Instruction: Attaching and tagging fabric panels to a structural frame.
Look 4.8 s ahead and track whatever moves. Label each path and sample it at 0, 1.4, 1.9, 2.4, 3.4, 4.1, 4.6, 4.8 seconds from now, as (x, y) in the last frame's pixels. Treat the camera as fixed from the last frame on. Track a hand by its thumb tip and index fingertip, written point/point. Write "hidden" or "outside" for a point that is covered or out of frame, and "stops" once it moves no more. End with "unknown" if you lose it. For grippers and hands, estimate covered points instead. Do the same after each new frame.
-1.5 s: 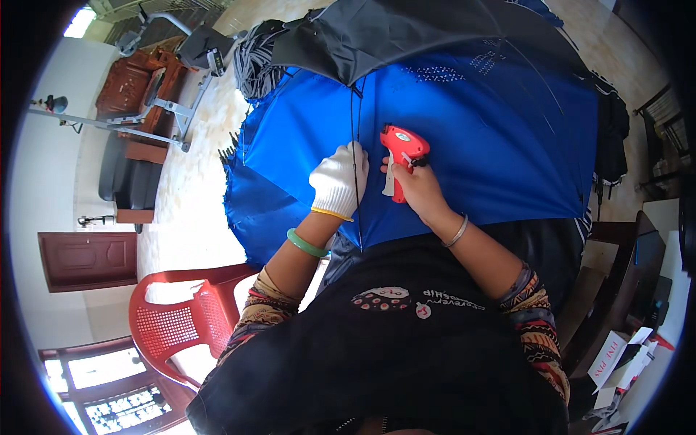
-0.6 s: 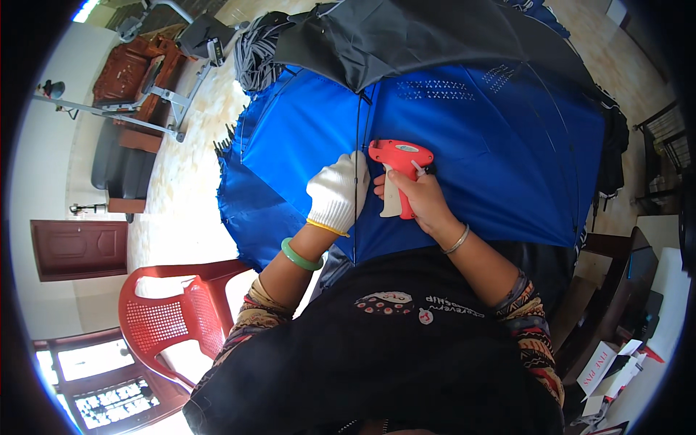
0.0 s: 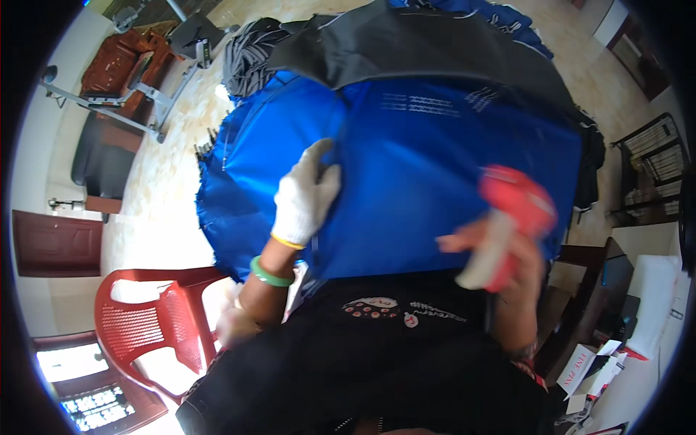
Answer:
red tagging gun: (511, 215) (430, 247) (469, 251) (407, 110) (397, 126) stops
blue and black umbrella: (408, 130) (433, 127) (421, 135) stops
left hand: (332, 166)/(328, 146) (291, 22)/(281, 22) (366, 77)/(368, 86) (363, 98)/(364, 114) (364, 113)/(359, 121) stops
right hand: (518, 235)/(472, 233) (413, 269)/(407, 246) (470, 258)/(448, 246) (401, 99)/(391, 98) (383, 127)/(381, 122) stops

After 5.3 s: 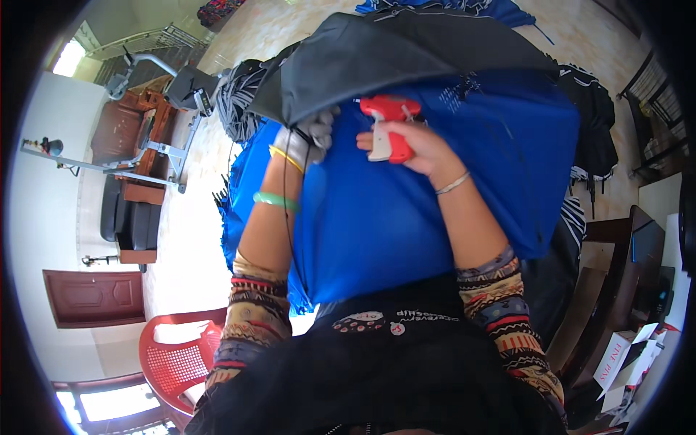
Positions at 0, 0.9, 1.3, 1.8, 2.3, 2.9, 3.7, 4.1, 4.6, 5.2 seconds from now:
red tagging gun: (389, 120) (384, 201) (385, 203) (383, 203) (386, 201) (557, 205) (451, 262) (477, 257) (504, 274) (400, 126)
blue and black umbrella: (411, 141) (394, 161) (394, 162) (391, 162) (393, 159) (407, 142) (424, 114) (415, 135) (419, 149) (414, 150)
left hand: (325, 105)/(336, 115) (349, 206)/(340, 210) (347, 209)/(338, 210) (348, 214)/(341, 211) (354, 212)/(345, 213) (243, 192)/(246, 182) (269, 12)/(257, 15) (305, 110)/(311, 121) (351, 107)/(360, 115) (354, 142)/(357, 148)
right hand: (379, 126)/(367, 118) (375, 219)/(368, 206) (377, 222)/(372, 208) (373, 219)/(369, 212) (376, 219)/(372, 220) (543, 215)/(542, 195) (431, 294)/(417, 269) (461, 284)/(452, 247) (495, 296)/(485, 267) (388, 123)/(380, 121)

